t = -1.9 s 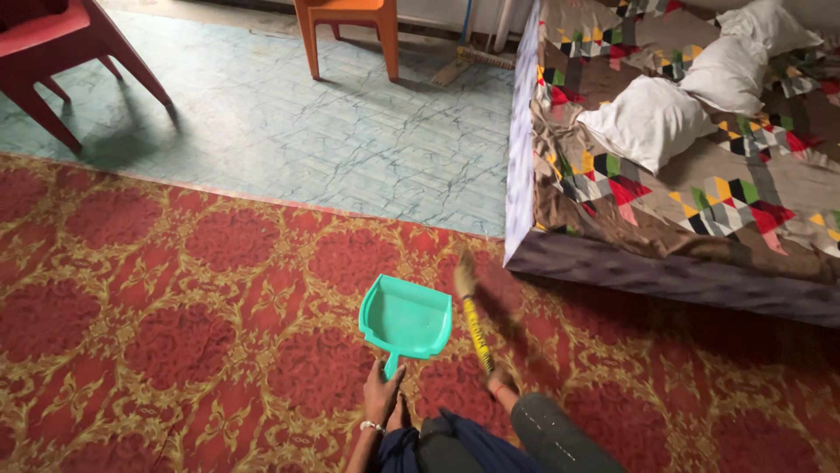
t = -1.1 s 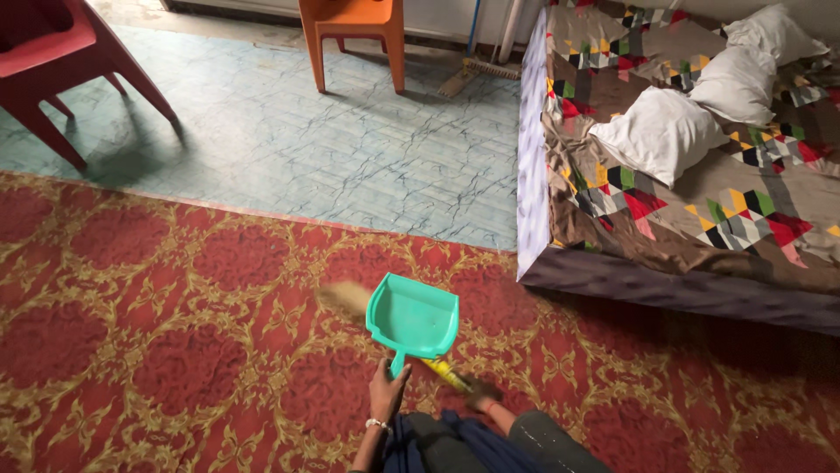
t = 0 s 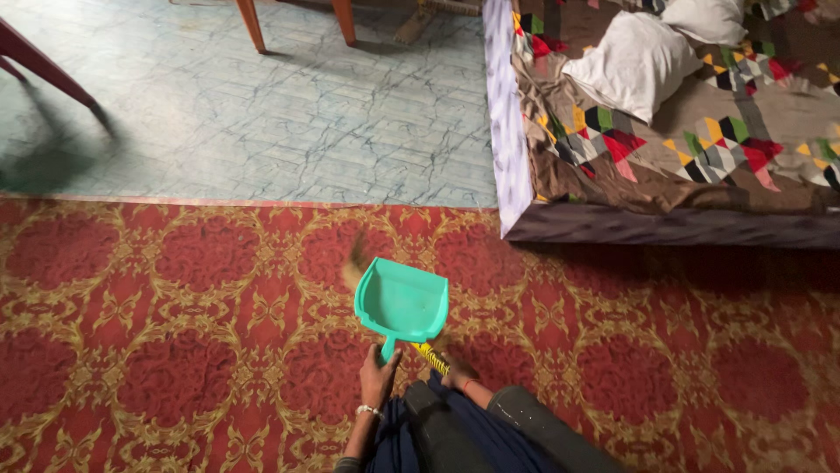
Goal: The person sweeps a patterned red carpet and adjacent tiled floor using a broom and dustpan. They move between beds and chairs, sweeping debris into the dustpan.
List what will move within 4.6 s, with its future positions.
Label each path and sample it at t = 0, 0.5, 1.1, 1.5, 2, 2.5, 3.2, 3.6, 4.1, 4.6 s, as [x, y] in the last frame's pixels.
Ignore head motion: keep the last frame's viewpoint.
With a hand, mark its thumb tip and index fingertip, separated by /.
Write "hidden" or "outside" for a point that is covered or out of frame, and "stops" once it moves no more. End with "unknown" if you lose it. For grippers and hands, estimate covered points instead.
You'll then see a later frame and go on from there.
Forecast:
green plastic dustpan: [402, 302] [419, 303] [393, 314] [413, 304] [436, 294] [447, 249] [463, 233] [451, 224] [437, 214] [431, 170]
grass hand broom with yellow handle: [399, 323] [450, 298] [435, 300] [374, 322] [480, 264] [487, 249] [463, 212] [515, 204] [444, 211] [425, 166]
left hand: [399, 351]/[384, 352] [413, 349]/[398, 345] [394, 363]/[379, 362] [411, 353]/[397, 351] [431, 339]/[414, 336] [446, 293]/[429, 290] [464, 273]/[448, 276] [454, 263]/[438, 266] [441, 251]/[425, 255] [432, 206]/[414, 195]
right hand: [439, 379]/[436, 346] [481, 365]/[485, 338] [452, 365]/[461, 340] [446, 385]/[438, 348] [489, 333]/[501, 305] [491, 302]/[502, 279] [497, 281]/[499, 256] [511, 259]/[523, 243] [477, 262]/[478, 243] [465, 223]/[466, 204]

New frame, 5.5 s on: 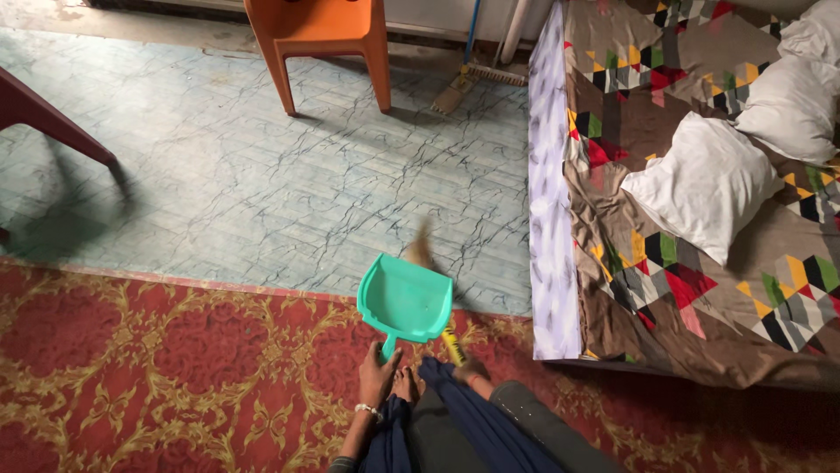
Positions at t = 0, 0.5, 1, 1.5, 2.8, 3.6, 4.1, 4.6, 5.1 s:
green plastic dustpan: [404, 300] [404, 282] [404, 283] [389, 279] [411, 285] [440, 292] [460, 279] [477, 251] [495, 233]
grass hand broom with yellow handle: [434, 297] [399, 280] [497, 279] [419, 278] [479, 297] [432, 285] [535, 273] [475, 249] [488, 229]
left hand: [400, 350]/[386, 350] [394, 328]/[379, 325] [390, 327]/[377, 324] [377, 323]/[364, 323] [395, 329]/[383, 321] [423, 338]/[413, 334] [447, 324]/[434, 316] [468, 295]/[456, 292] [482, 273]/[466, 270]
right hand: [451, 370]/[460, 353] [430, 356]/[440, 325] [471, 333]/[482, 328] [428, 350]/[437, 334] [462, 351]/[478, 340] [462, 374]/[473, 337] [518, 327]/[525, 322] [485, 324]/[489, 309] [513, 298]/[522, 276]

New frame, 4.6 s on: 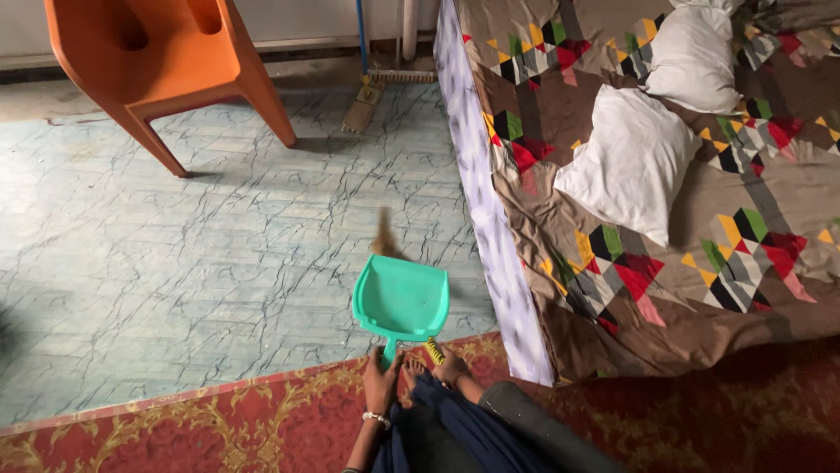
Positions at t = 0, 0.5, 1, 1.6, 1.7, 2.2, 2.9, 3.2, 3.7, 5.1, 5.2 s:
green plastic dustpan: [400, 300] [415, 272] [389, 280] [391, 274] [390, 275] [386, 285] [385, 274] [382, 258] [358, 226] [326, 186] [324, 188]
grass hand broom with yellow handle: [402, 289] [412, 261] [464, 255] [365, 283] [371, 276] [459, 239] [371, 274] [369, 249] [431, 203] [403, 155] [415, 151]
left hand: [400, 352]/[389, 350] [411, 322]/[395, 319] [390, 331]/[376, 330] [391, 324]/[379, 326] [392, 325]/[379, 326] [390, 335]/[376, 337] [390, 324]/[377, 327] [384, 304]/[366, 295] [355, 273]/[343, 277] [325, 226]/[317, 231] [322, 228]/[314, 232]
right hand: [429, 369]/[431, 349] [453, 329]/[458, 301] [465, 313]/[475, 304] [425, 342]/[423, 313] [427, 336]/[425, 308] [456, 300]/[467, 286] [424, 336]/[423, 304] [424, 315]/[424, 284] [429, 261]/[441, 249] [405, 217]/[420, 200] [408, 210]/[424, 198]

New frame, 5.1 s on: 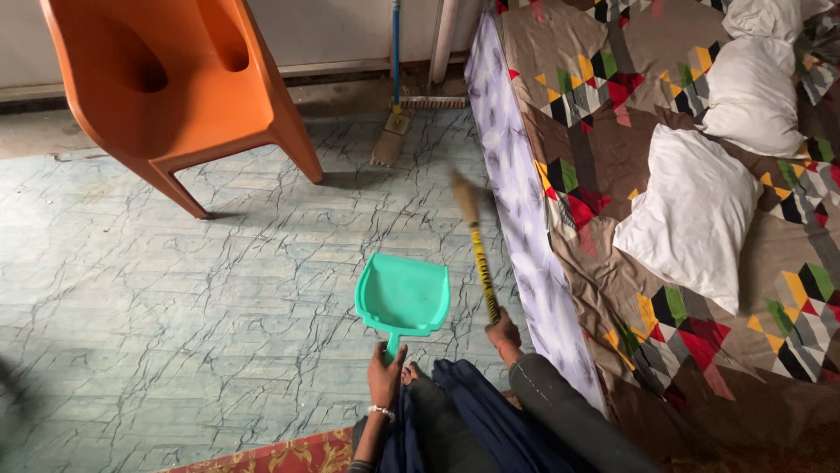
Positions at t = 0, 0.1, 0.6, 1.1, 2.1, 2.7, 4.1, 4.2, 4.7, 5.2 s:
green plastic dustpan: [402, 296] [399, 297] [395, 295] [388, 303] [352, 427] outside outside outside outside outside
grass hand broom with yellow handle: [479, 250] [493, 246] [438, 259] [375, 302] [392, 379] outside outside outside [318, 376] [232, 455]
left hand: [404, 346]/[393, 347] [400, 348]/[390, 348] [397, 346]/[384, 346] [392, 356]/[379, 356] outside outside outside outside outside outside
right hand: [485, 323]/[498, 299] [488, 315]/[503, 298] [461, 325]/[468, 302] [446, 361]/[439, 332] [461, 446]/[454, 406] outside/[414, 459] outside outside/[316, 463] [338, 447]/[347, 431] outside/[314, 472]

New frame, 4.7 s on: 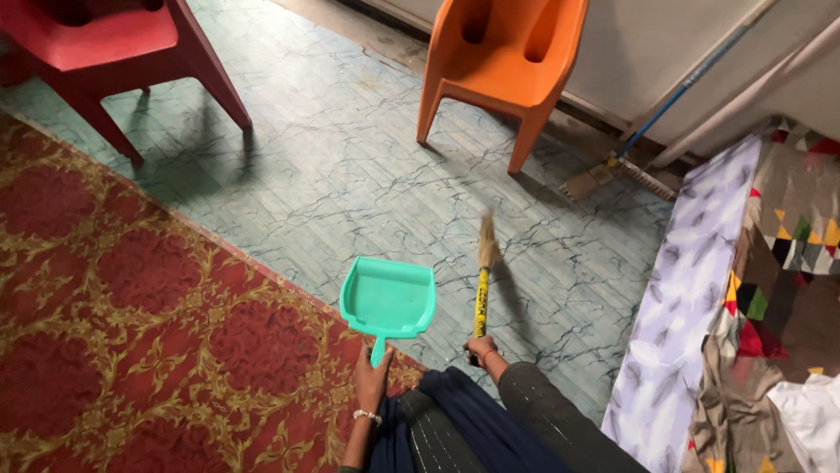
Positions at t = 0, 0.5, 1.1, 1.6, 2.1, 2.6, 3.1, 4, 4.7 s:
green plastic dustpan: [388, 298] [379, 289] [413, 259] [404, 230] [402, 216] [404, 213] [388, 212] [362, 169] [326, 128]
grass hand broom with yellow handle: [483, 285] [397, 287] [472, 225] [453, 232] [393, 225] [469, 192] [398, 210] [425, 159] [328, 150]
left hand: [391, 348]/[379, 354] [383, 338]/[373, 342] [410, 300]/[393, 299] [409, 272]/[393, 276] [407, 256]/[393, 263] [409, 254]/[395, 259] [398, 251]/[386, 259] [367, 209]/[354, 213] [327, 163]/[318, 171]
right hand: [461, 342]/[471, 339] [428, 355]/[433, 345] [469, 295]/[480, 280] [459, 294]/[468, 282] [455, 280]/[451, 257] [471, 253]/[480, 241] [437, 265]/[435, 248] [424, 218]/[436, 209] [374, 197]/[377, 180]

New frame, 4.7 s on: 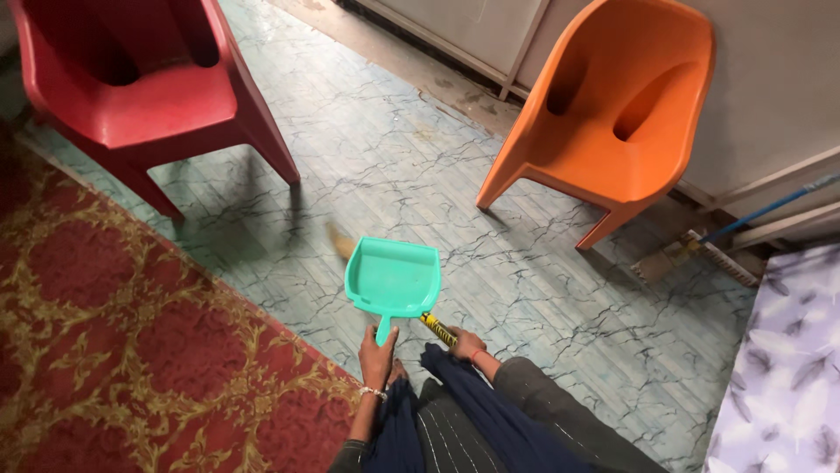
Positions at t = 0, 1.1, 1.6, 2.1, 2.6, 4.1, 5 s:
green plastic dustpan: [392, 279] [359, 267] [369, 253] [387, 225] [407, 195] [415, 159] [416, 136]
grass hand broom with yellow handle: [388, 286] [423, 253] [385, 226] [384, 240] [480, 162] [477, 136] [430, 147]
left hand: [395, 328]/[382, 330] [361, 315]/[352, 319] [368, 299]/[358, 304] [385, 269]/[375, 274] [407, 236]/[395, 239] [414, 197]/[401, 203] [413, 173]/[399, 178]
right hand: [442, 351]/[443, 322] [424, 315]/[434, 304] [410, 305]/[422, 277] [454, 291]/[445, 270] [489, 219]/[500, 202] [471, 199]/[486, 184] [466, 207]/[471, 186]

